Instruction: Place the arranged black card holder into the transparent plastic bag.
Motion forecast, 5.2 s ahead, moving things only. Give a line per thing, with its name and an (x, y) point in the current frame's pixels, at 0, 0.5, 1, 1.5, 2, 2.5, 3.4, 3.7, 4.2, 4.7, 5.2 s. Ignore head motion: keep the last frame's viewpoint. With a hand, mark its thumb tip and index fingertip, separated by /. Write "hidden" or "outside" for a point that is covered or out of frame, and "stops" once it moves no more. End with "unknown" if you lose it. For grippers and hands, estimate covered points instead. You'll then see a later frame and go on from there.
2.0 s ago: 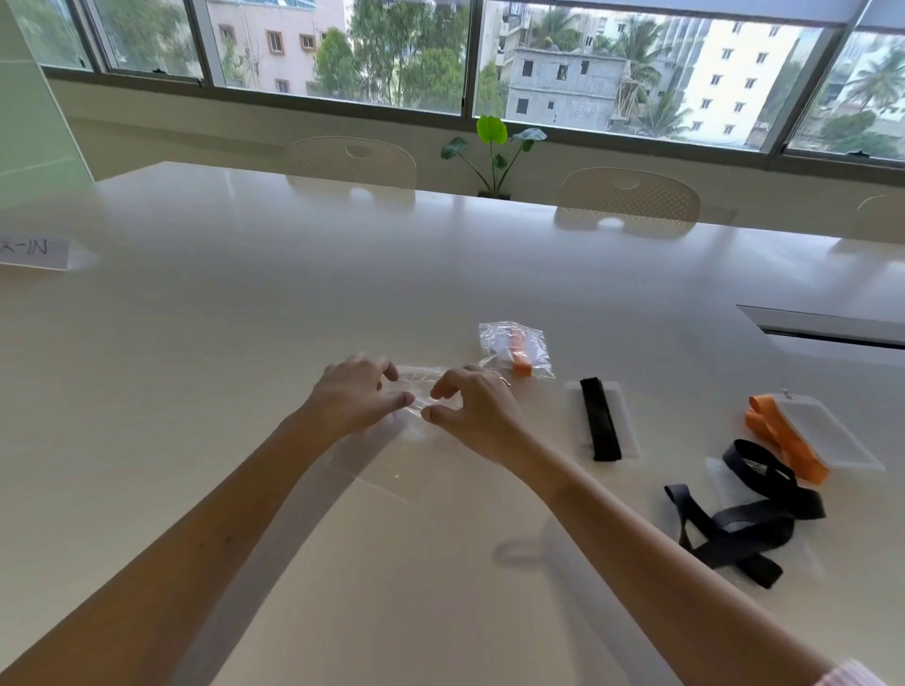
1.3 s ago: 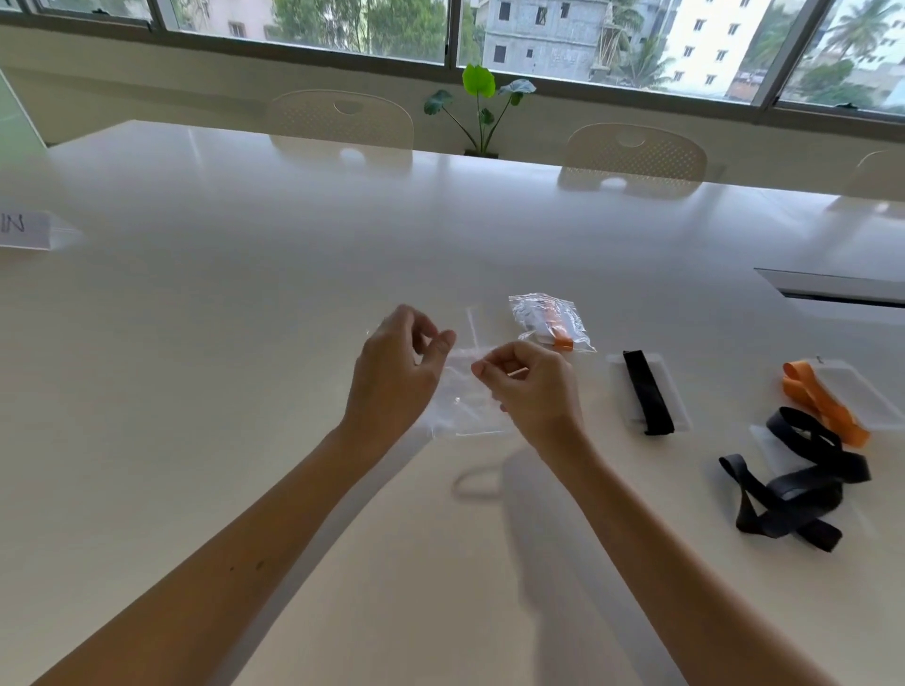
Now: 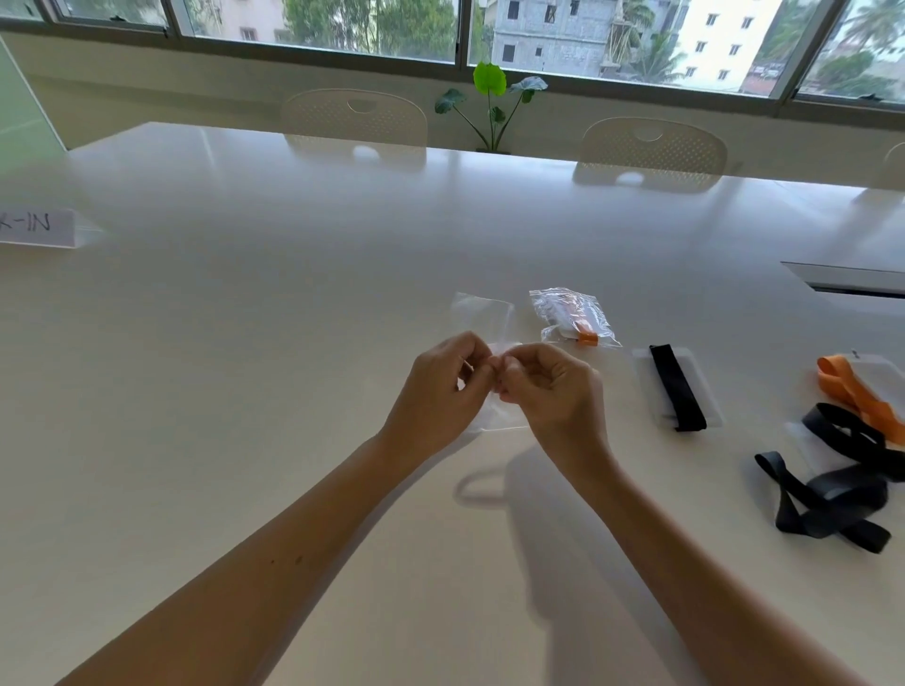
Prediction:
transparent plastic bag: (482, 325) (491, 334) (476, 321) (493, 330) (495, 348) (475, 324) (493, 351) (495, 345) (476, 355) (472, 357) (509, 382)
left hand: (492, 357)/(482, 374) (479, 348)/(477, 362) (485, 349)/(474, 373) (489, 361)/(480, 372) (486, 360)/(473, 372) (490, 357)/(471, 374) (479, 341)/(465, 336) (482, 323)/(459, 313) (418, 307)/(434, 325) (415, 300)/(398, 304) (542, 433)/(530, 316)
right hand: (508, 366)/(496, 364) (499, 359)/(492, 344) (501, 360)/(494, 359) (509, 372)/(498, 376) (513, 374)/(511, 388) (502, 367)/(506, 367) (520, 362)/(511, 354) (523, 353)/(521, 338) (496, 373)/(508, 333) (496, 398)/(506, 326) (507, 416)/(504, 345)

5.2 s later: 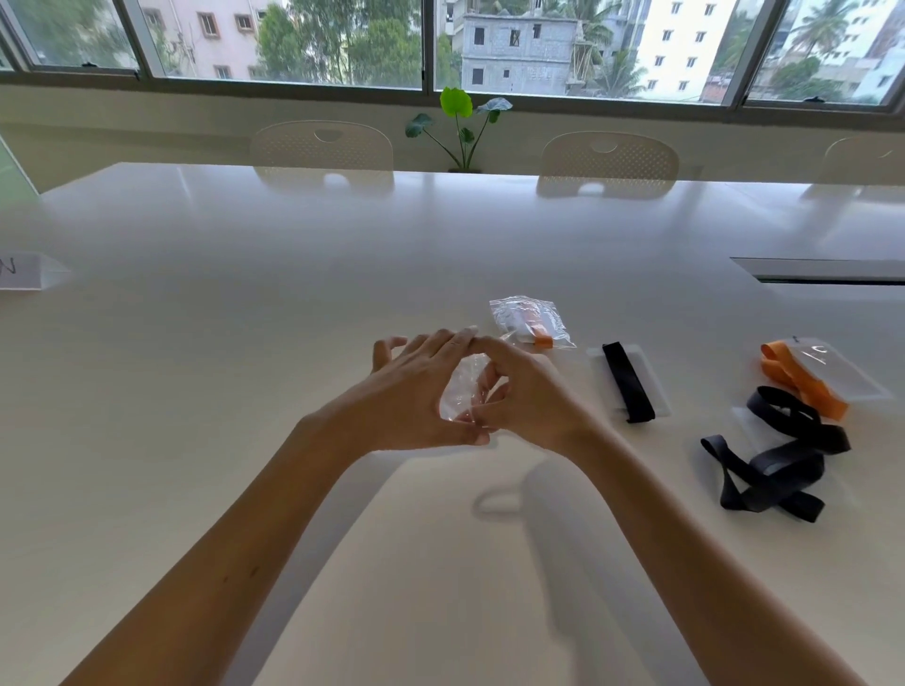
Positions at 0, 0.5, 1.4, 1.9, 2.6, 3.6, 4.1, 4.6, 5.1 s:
transparent plastic bag: (461, 388) (494, 363) (523, 373) (520, 377) (524, 377) (563, 409) (549, 412) (586, 415) (579, 400)
card holder with black lanyard: (628, 382) (628, 382) (617, 346) (573, 356) (551, 351) (559, 399) (542, 411) (581, 418) (574, 402)
left hand: (493, 433)/(477, 323) (521, 405)/(492, 317) (551, 412)/(508, 329) (555, 398)/(507, 319) (562, 404)/(517, 314) (537, 351)/(529, 351) (508, 324)/(505, 333) (528, 356)/(536, 349) (524, 343)/(537, 326)
right hand: (462, 420)/(453, 352) (618, 355)/(656, 347) (613, 346)/(626, 334) (576, 368)/(568, 344) (547, 348)/(572, 323) (546, 356)/(574, 339) (578, 354)/(552, 353) (588, 367)/(580, 349) (609, 360)/(586, 331)

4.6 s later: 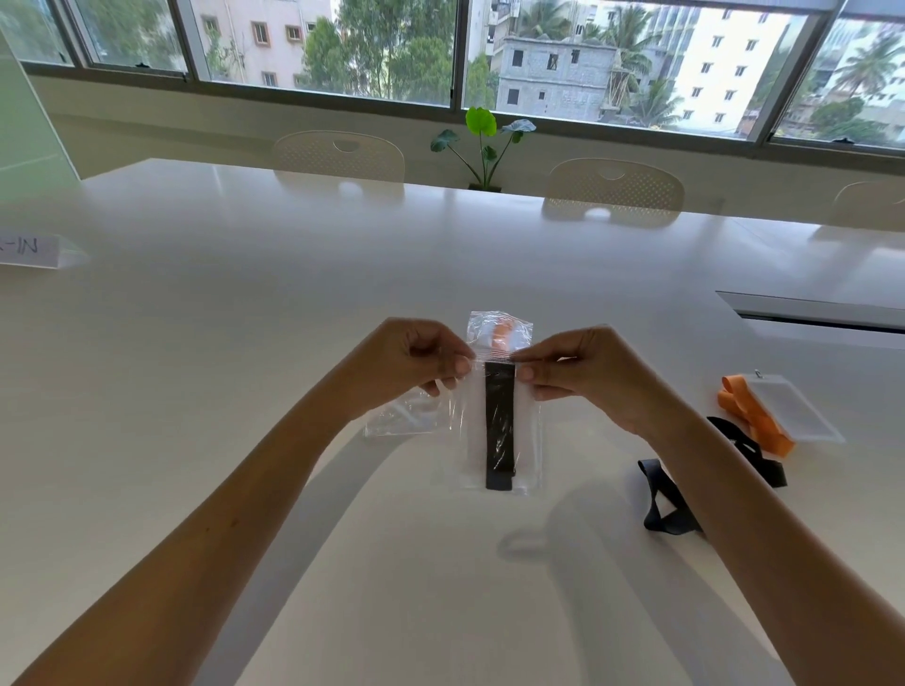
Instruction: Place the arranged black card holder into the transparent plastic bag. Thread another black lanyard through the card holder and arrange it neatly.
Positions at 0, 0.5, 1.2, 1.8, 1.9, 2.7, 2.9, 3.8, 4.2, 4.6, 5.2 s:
transparent plastic bag: (499, 421) (497, 407) (500, 387) (533, 391) (540, 385) (576, 348) (566, 350) stops
card holder with black lanyard: (499, 424) (496, 410) (500, 388) (533, 393) (539, 386) (580, 348) (571, 353) stops
card holder with black lanyard: (676, 502) (676, 502) (676, 502) (676, 502) (676, 502) (676, 502) (676, 502) (676, 502) (638, 479) (579, 471) (504, 386)
left hand: (466, 364)/(473, 358) (464, 352)/(478, 337) (440, 339)/(464, 345) (490, 335)/(499, 340) (496, 327)/(506, 334) (544, 423)/(536, 388) (543, 424)/(534, 390) (542, 423)/(535, 392) (546, 426)/(540, 396) (559, 425)/(543, 395) (521, 373)/(515, 367)
right hand: (521, 380)/(514, 362) (543, 375)/(524, 346) (541, 357)/(543, 357) (577, 347)/(591, 359) (584, 342)/(595, 355) (595, 352)/(604, 350) (590, 357)/(601, 354) (685, 460)/(721, 417) (619, 450)/(643, 417) (558, 428)/(582, 426) (588, 412)/(576, 409)

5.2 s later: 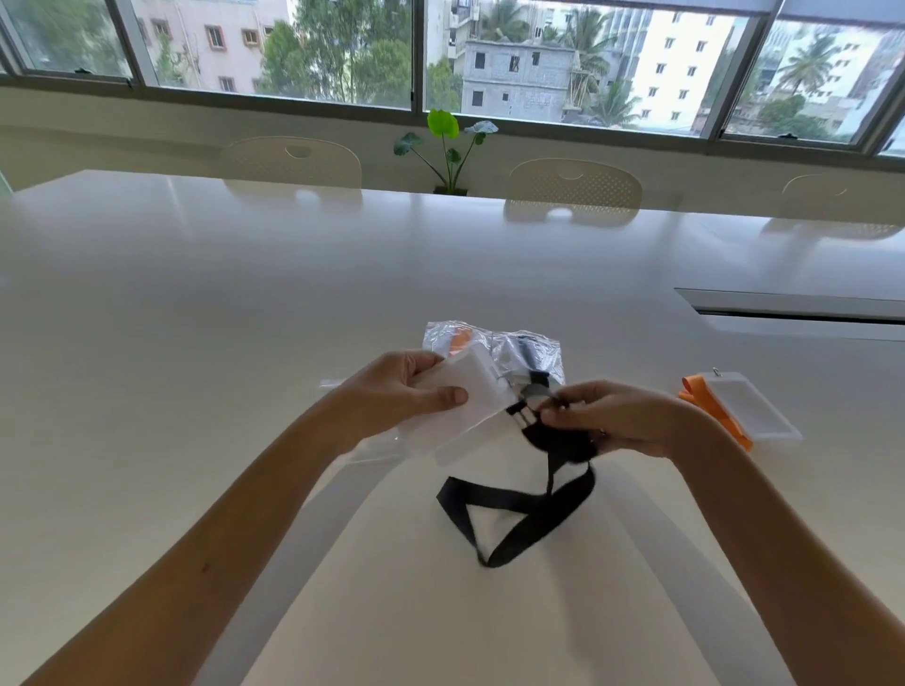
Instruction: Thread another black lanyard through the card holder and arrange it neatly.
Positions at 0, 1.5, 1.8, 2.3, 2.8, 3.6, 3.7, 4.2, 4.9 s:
card holder with black lanyard: (455, 403) (410, 346) (393, 351) (328, 320) (422, 300) (463, 397) (446, 387) (423, 362) (438, 376)
left hand: (468, 392)/(464, 383) (404, 327)/(393, 342) (387, 320)/(377, 334) (339, 293)/(320, 304) (428, 272)/(410, 282) (440, 352)/(405, 359) (437, 335)/(398, 338) (414, 312)/(444, 368) (446, 331)/(428, 344)
right hand: (543, 426)/(533, 422) (444, 400)/(432, 407) (440, 416)/(433, 415) (493, 477)/(486, 440) (475, 290)/(475, 277) (491, 340)/(488, 340) (483, 339)/(485, 338) (472, 330)/(481, 330) (483, 343)/(488, 340)

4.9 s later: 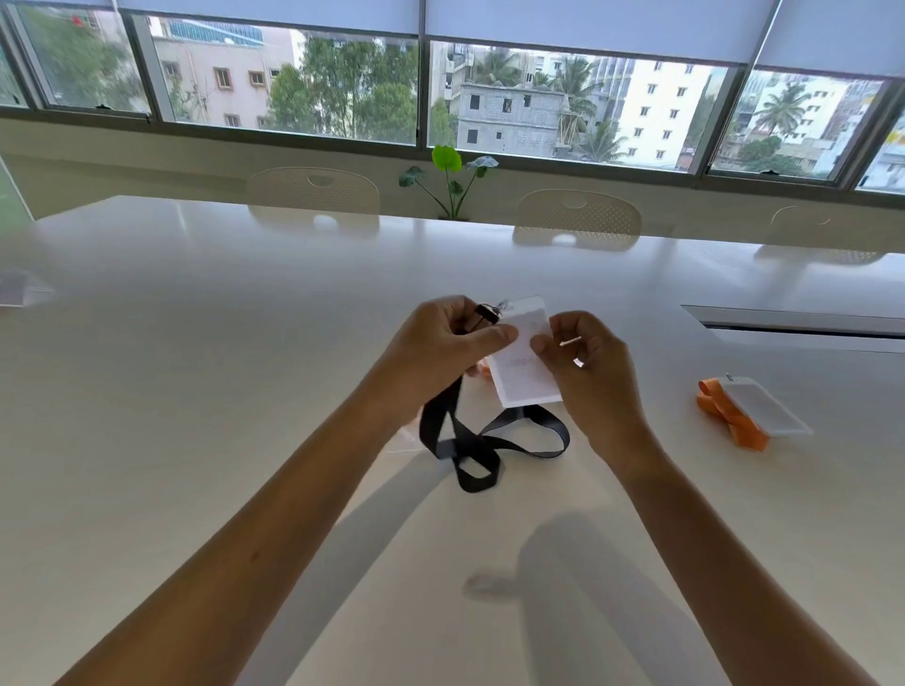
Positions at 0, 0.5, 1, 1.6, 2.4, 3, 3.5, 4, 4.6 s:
card holder with black lanyard: (520, 354) (542, 357) (542, 316) (578, 288) (569, 335) (576, 366) (577, 321) (583, 273) (556, 311)
left hand: (510, 324)/(493, 336) (479, 323)/(500, 313) (508, 353)/(528, 368) (544, 372)/(559, 397) (515, 242)/(520, 262) (505, 360)/(505, 387) (549, 316)/(557, 329) (569, 390)/(572, 413) (555, 422)/(555, 444)
right hand: (536, 338)/(542, 334) (556, 330)/(549, 322) (560, 302)/(545, 303) (601, 280)/(595, 282) (581, 318)/(586, 309) (595, 335)/(580, 328) (594, 292)/(578, 291) (600, 263)/(593, 258) (573, 288)/(568, 299)

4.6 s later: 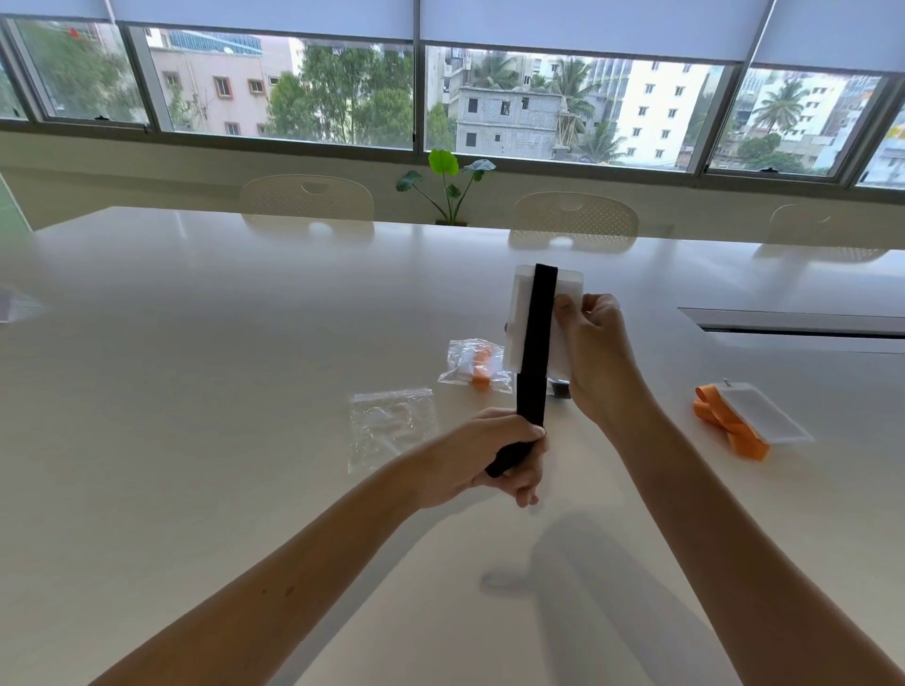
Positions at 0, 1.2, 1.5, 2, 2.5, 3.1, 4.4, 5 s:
card holder with black lanyard: (542, 321) (541, 364) (557, 346) (561, 333) (598, 337) (569, 357) (496, 371) (567, 450)
left hand: (541, 437)/(540, 461) (451, 405)/(459, 401) (436, 410)/(439, 401) (413, 395)/(422, 381) (506, 444)/(502, 408) (524, 453)/(534, 420) (494, 331)/(471, 291) (563, 435)/(537, 434)
right hand: (560, 296)/(556, 307) (562, 349)/(557, 350) (580, 336)/(581, 341) (585, 328)/(586, 338) (603, 345)/(608, 333) (587, 335)/(582, 339) (492, 371)/(502, 348) (564, 445)/(562, 437)

